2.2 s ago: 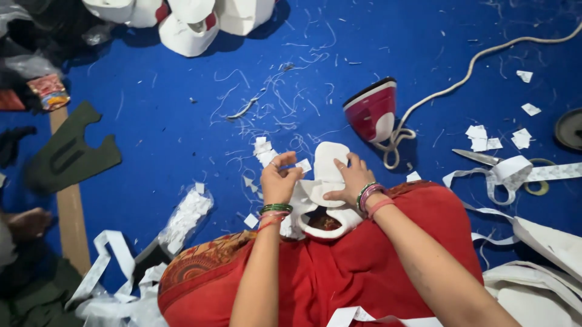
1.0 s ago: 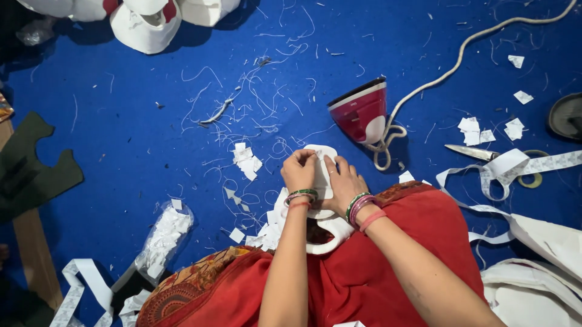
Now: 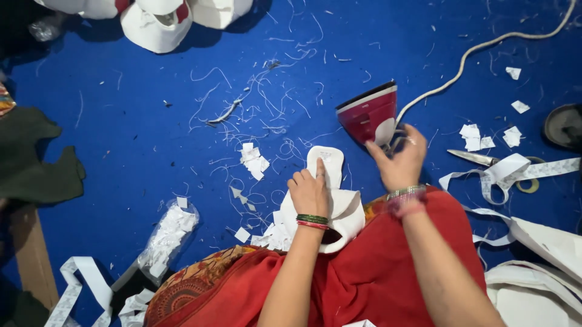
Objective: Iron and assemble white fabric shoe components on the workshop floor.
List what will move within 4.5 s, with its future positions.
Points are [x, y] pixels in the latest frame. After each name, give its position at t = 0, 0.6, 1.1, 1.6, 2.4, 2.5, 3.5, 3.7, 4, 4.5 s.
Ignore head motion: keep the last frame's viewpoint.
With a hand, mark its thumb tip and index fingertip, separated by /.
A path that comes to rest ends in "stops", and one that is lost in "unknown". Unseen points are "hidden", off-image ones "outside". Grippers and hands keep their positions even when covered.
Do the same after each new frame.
pink and white electric iron: [369, 115] [352, 143] [351, 149] [350, 144] [344, 149] [340, 141] [354, 120] [354, 99] stops
white fabric shoe upper: [332, 202] [322, 200] [323, 202] [326, 202] [328, 205] [326, 208] outside hidden hidden hidden
white fabric shoe upper: [549, 243] [549, 243] [549, 243] [549, 243] [549, 243] [549, 243] [549, 243] [549, 243] [518, 243] [301, 126]
left hand: [315, 179]/[317, 157] [329, 179]/[326, 167] [351, 209]/[332, 180] [352, 212]/[334, 181] [344, 207]/[328, 175] [351, 214]/[325, 168] [268, 12]/outside unknown
right hand: [371, 144]/[396, 131] [328, 156]/[342, 138] [320, 157]/[337, 140] [321, 155]/[336, 139] [318, 158]/[333, 139] [314, 147]/[331, 129] [350, 143]/[372, 120] [413, 165]/[435, 146] [543, 270]/[542, 254] [465, 205]/[501, 169]

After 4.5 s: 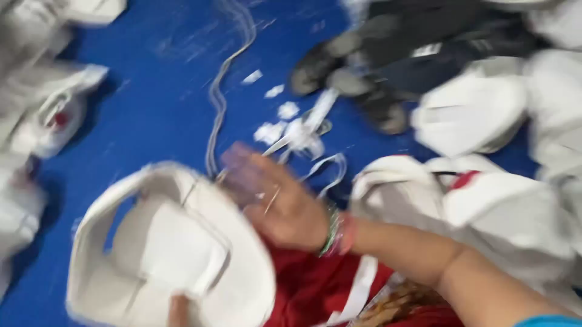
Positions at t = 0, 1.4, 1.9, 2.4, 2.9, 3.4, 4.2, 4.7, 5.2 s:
pink and white electric iron: [176, 202] [176, 202] [176, 202] [176, 202] [176, 202] [176, 202] [181, 222] [188, 211] [190, 227]
white fabric shoe upper: [171, 250] [219, 263] [225, 261] [227, 263] [209, 277] [219, 286] [223, 277] [218, 271] [220, 272]
small white label: hidden [274, 110] [292, 109] [291, 95] [193, 250] [196, 253] [199, 246] [193, 243] hidden
left hand: [214, 309]/[177, 302] [208, 267]/[195, 256] [218, 269]/[212, 254] [225, 263]/[221, 251] [241, 256]/[219, 251] [221, 251]/[201, 252] [222, 250]/[203, 249] [233, 244]/[214, 245] [233, 242]/[215, 241]
right hand: [246, 231]/[229, 201] [243, 192]/[240, 189] [293, 108]/[296, 103] [291, 92]/[291, 87] [207, 245]/[203, 247] [198, 243]/[195, 241] [184, 234]/[182, 210] [181, 237]/[184, 215] [194, 242]/[191, 219]

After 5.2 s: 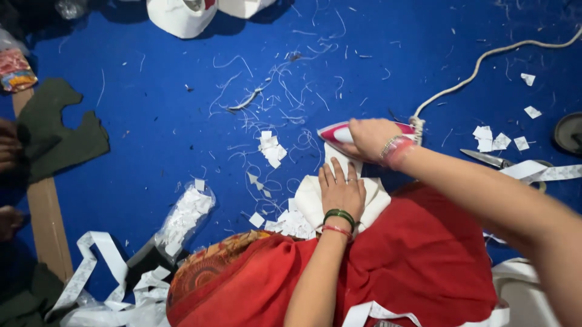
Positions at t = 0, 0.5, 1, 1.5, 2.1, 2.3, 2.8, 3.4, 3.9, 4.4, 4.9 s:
pink and white electric iron: [366, 139] [373, 139] [370, 109] [406, 98] [404, 126] [392, 101] stops
white fabric shoe upper: hidden hidden hidden hidden hidden hidden outside outside [429, 159] [350, 220] [342, 182]
left hand: [361, 181]/[349, 163] [360, 180]/[351, 167] [363, 170]/[338, 142] [385, 209]/[360, 174] outside outside [289, 173]/[296, 161] [418, 240]/[439, 197] [376, 198]/[343, 143] [325, 219]/[311, 223] [328, 171]/[325, 146]
right hand: [343, 147]/[359, 130] [349, 149]/[364, 132] [348, 110]/[372, 96] [403, 112]/[420, 105] [399, 152]/[419, 139] [428, 186]/[446, 170] [554, 315]/[570, 286] outside [448, 187]/[419, 163] [360, 236]/[343, 212] [343, 239]/[340, 229]

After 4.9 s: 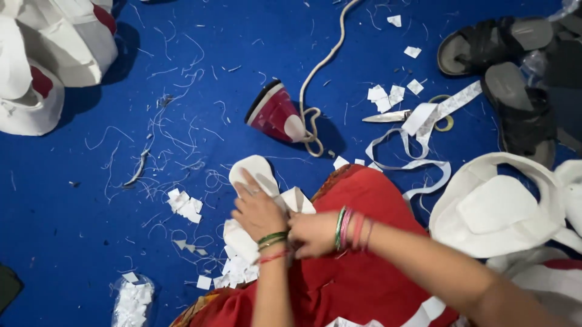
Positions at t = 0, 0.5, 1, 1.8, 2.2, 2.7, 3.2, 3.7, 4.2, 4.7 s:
pink and white electric iron: [276, 113] [276, 113] [276, 113] [276, 113] [276, 113] [276, 113] [276, 113] [255, 113] [276, 140] [266, 142]
small white label: [341, 163] [341, 163] [337, 160] [343, 139] [335, 135] [251, 162] [251, 171] [252, 168] hidden hidden
left hand: [259, 195]/[243, 175] [265, 202]/[263, 181] [269, 196]/[273, 184] [271, 194]/[272, 184] [271, 194]/[270, 185] [268, 192]/[264, 185] [262, 190]/[246, 174] [264, 188]/[248, 171] [275, 182]/[254, 174] [297, 193]/[266, 177]
right hand: [300, 251]/[295, 242] [339, 162]/[337, 153] [339, 156]/[339, 148] [347, 137]/[345, 130] [339, 134]/[337, 129] [256, 160]/[257, 159] [258, 168]/[264, 165] [259, 130]/[270, 106] [255, 168]/[263, 144] [241, 167]/[256, 148]

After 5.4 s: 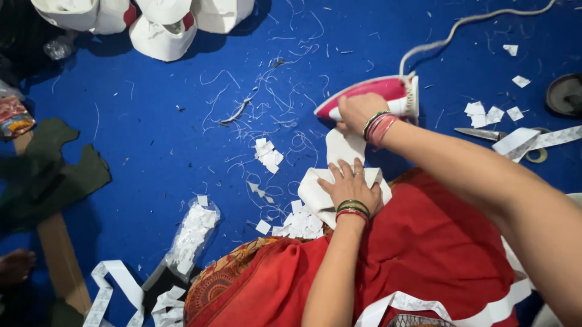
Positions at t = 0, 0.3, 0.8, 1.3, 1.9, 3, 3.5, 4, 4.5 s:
pink and white electric iron: [368, 101] [364, 128] [360, 65] [355, 90] [353, 79] [347, 66] stops
white fabric shoe upper: [346, 183] [347, 189] [349, 186] outside hidden hidden hidden hidden hidden
white fabric shoe upper: outside outside outside outside outside [381, 154] [309, 168] [324, 164] [323, 161]
left hand: [377, 185]/[355, 157] [381, 185]/[352, 159] [382, 167]/[344, 145] outside [287, 182]/[289, 172] [355, 189]/[310, 151] [313, 191]/[295, 177] [311, 155]/[301, 159] [334, 152]/[332, 146]
right hand: [341, 130]/[353, 111] [334, 143]/[351, 125] [354, 75]/[378, 69] [355, 109]/[370, 99] [366, 119]/[383, 102] [445, 162]/[458, 111] [353, 159]/[340, 146] [331, 231]/[328, 196] [341, 223]/[336, 212]

